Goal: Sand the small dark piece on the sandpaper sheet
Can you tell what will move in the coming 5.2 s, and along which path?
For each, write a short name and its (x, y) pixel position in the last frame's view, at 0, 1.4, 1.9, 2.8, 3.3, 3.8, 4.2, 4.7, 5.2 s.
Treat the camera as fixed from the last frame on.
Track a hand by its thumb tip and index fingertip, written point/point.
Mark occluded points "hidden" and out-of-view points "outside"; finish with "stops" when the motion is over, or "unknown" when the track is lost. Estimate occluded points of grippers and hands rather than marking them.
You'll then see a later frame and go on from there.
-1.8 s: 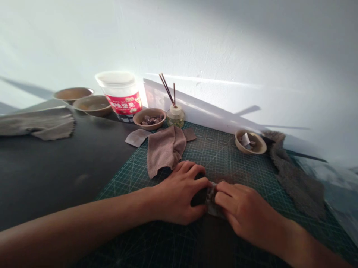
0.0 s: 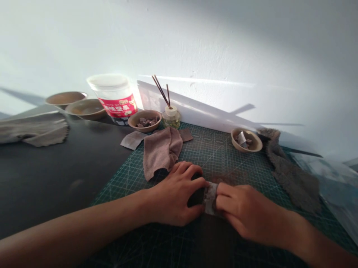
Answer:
small dark piece: hidden hidden (220, 197) (229, 194) (235, 193) (230, 171) (231, 165) (233, 170) (234, 172)
gray-white sandpaper sheet: (212, 199) (210, 201) (215, 202) (218, 203) stops
left hand: (201, 209)/(210, 187) (201, 209)/(210, 187) (200, 209)/(210, 187) (200, 208)/(211, 187) (196, 207)/(208, 187) (218, 182)/(224, 167) (228, 172)/(232, 163) (232, 177)/(240, 167) (242, 173)/(230, 178)
right hand: (224, 202)/(219, 207) (226, 200)/(220, 206) (226, 204)/(220, 211) (227, 197)/(224, 203) (229, 191)/(228, 194) (238, 174)/(235, 173) (242, 167)/(238, 168) (237, 172)/(234, 172) (240, 179)/(236, 178)

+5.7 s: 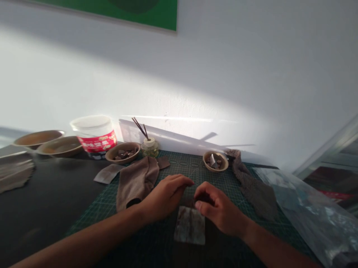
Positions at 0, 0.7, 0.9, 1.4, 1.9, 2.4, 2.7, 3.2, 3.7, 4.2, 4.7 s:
small dark piece: (200, 199) hidden hidden hidden (194, 216) (195, 218) (196, 219) (197, 221) (199, 215) (200, 209) (201, 204)
gray-white sandpaper sheet: (190, 226) (186, 228) (185, 229) (186, 229) (191, 230) (185, 230) (184, 230) (191, 230) (187, 233) (187, 229) (193, 228)
left hand: (187, 189)/(195, 189) (176, 236)/(183, 224) (175, 239)/(179, 228) (175, 242)/(178, 227) (176, 242)/(179, 224) (176, 242)/(179, 224) (176, 244)/(180, 224) (176, 245)/(181, 223) (176, 245)/(180, 224) (176, 246)/(181, 223) (180, 240)/(184, 217)
right hand: (195, 209)/(196, 205) (196, 231)/(192, 233) (197, 228)/(194, 233) (194, 233)/(192, 238) (197, 227)/(197, 233) (196, 228)/(195, 234) (196, 228)/(194, 234) (197, 228)/(197, 234) (195, 226)/(195, 232) (196, 237)/(196, 243) (196, 212)/(194, 205)

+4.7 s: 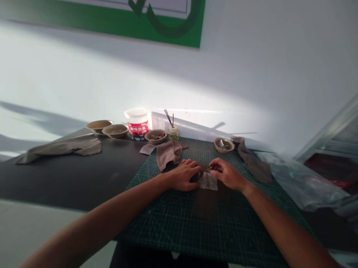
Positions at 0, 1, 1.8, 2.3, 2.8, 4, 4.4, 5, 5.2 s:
small dark piece: (213, 167) hidden hidden hidden hidden hidden (216, 185) hidden hidden
left hand: (199, 187)/(202, 176) (214, 180)/(213, 172) (207, 176)/(209, 172) stops
right hand: (210, 172)/(208, 168) (208, 182)/(208, 174) (207, 188)/(205, 180) (210, 187)/(204, 177) (207, 187)/(206, 177) (208, 188)/(207, 179) (210, 188)/(210, 179) (211, 182)/(211, 177) (214, 177)/(215, 171)

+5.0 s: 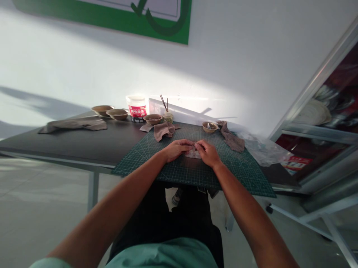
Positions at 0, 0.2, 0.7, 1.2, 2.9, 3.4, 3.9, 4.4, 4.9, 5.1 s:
right hand: (194, 146)/(195, 144) (197, 144)/(198, 141) (199, 142)/(200, 139) (190, 150)/(191, 145) (197, 146)/(199, 141) (198, 147)/(200, 143) (198, 148)/(200, 143) (195, 150)/(196, 145) (193, 155)/(191, 152) (193, 156)/(193, 154)

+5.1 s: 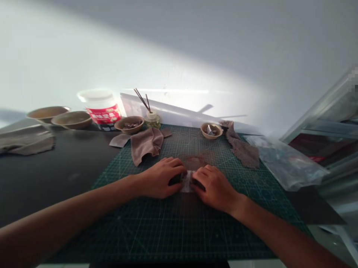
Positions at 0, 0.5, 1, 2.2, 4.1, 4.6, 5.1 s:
small dark piece: (195, 182) hidden hidden (190, 173) hidden (192, 171) hidden
gray-white sandpaper sheet: (188, 182) (189, 186) (188, 189) (191, 191) hidden hidden (184, 187)
left hand: (182, 186)/(187, 177) (178, 191)/(183, 180) (178, 189)/(186, 171) (174, 190)/(184, 176) unknown
right hand: (192, 186)/(192, 183) (196, 185)/(193, 188) (191, 183)/(187, 183) (195, 177)/(194, 180) (190, 185)/(196, 186) (194, 177)/(194, 179) (186, 182)/(191, 186)

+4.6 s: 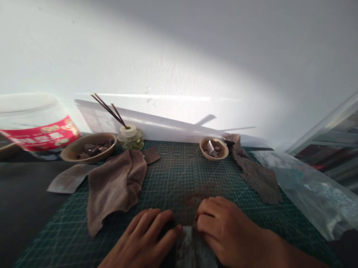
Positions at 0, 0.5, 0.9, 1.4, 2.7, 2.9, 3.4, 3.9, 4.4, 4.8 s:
small dark piece: (196, 226) hidden hidden hidden hidden (201, 233) (201, 234) (202, 236) (197, 231) (193, 227)
gray-white sandpaper sheet: hidden (184, 250) (191, 259) (192, 258) (188, 260) (195, 258) (187, 260) (196, 258) (186, 263) (195, 259)
right hand: (200, 238)/(201, 244) (190, 261)/(199, 266) (200, 239)/(199, 249) (199, 263)/outside (203, 267)/outside (203, 248)/(204, 260) (202, 253)/(200, 262) (204, 249)/(206, 257) (200, 254)/(199, 263) (204, 238)/(203, 249)

